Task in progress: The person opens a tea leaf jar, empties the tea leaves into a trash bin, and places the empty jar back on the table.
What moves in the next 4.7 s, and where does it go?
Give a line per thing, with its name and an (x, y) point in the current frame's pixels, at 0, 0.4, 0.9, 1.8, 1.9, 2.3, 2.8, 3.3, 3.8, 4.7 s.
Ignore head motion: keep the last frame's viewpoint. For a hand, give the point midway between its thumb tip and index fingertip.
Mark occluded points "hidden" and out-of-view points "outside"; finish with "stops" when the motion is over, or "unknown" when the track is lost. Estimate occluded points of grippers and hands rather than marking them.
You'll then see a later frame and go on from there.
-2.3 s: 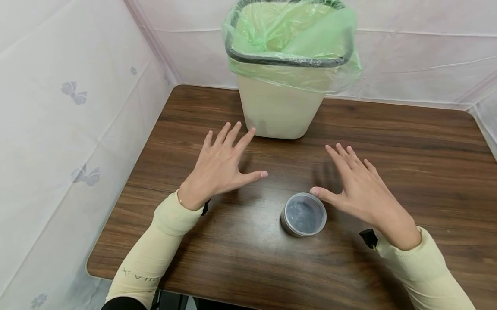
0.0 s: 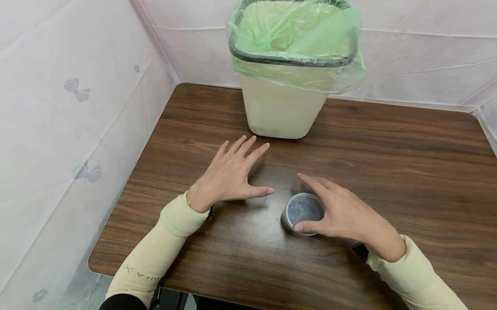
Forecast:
clear plastic jar of dark tea leaves: (301, 217) (301, 217) (301, 217) (296, 209) (296, 209) (297, 203) (300, 193) (302, 187) (302, 184) (296, 183)
clear plastic screw lid: (305, 213) (305, 213) (305, 213) (305, 205) (305, 204) (309, 198) (314, 188) (317, 183) (318, 181) (314, 178)
right hand: (292, 200) (288, 208) (286, 214) (289, 207) (289, 206) (293, 199) (298, 188) (300, 182) (301, 180) (298, 176)

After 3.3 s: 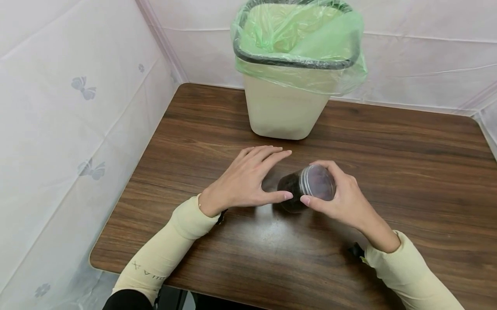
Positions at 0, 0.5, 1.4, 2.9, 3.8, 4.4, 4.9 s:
clear plastic screw lid: (318, 183) (319, 181) (315, 178) (312, 176) stops
left hand: (285, 174) (287, 176) (294, 181) (298, 182) (299, 183) (298, 182) (298, 187)
right hand: (301, 182) (302, 180) (299, 176) (297, 172) stops

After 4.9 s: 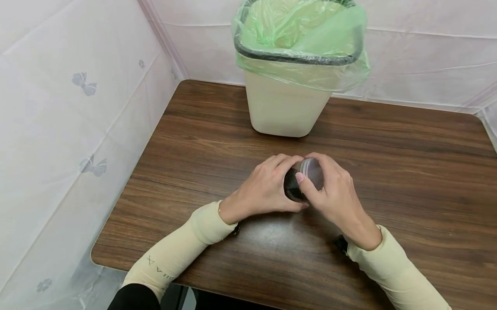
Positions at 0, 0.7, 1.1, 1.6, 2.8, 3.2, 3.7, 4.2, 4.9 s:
right hand: (298, 168) (297, 175) (295, 174) (296, 169) (295, 169) (295, 169) (292, 173) (291, 176) (290, 177)

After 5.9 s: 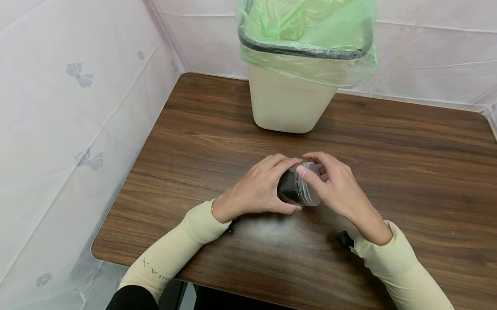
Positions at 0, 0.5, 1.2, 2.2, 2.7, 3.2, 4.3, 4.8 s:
right hand: (295, 163) (294, 167) (294, 169) (290, 176) (290, 175) (296, 166) (294, 169) (294, 171)

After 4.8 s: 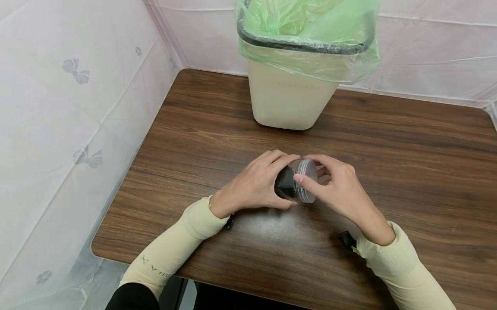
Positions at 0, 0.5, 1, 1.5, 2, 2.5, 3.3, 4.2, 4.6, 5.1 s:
right hand: (294, 169) (292, 174) (290, 176) (290, 175) (293, 171) (296, 165) (294, 169) (292, 174) (290, 179) (291, 180)

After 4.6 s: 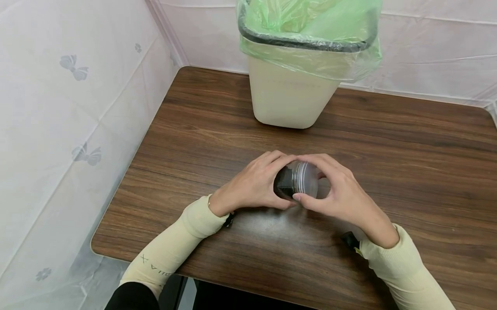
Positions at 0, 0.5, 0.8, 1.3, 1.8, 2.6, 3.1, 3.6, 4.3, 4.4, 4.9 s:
right hand: (291, 178) (291, 178) (292, 177) (292, 177) (297, 168) (295, 168) (295, 169) stops

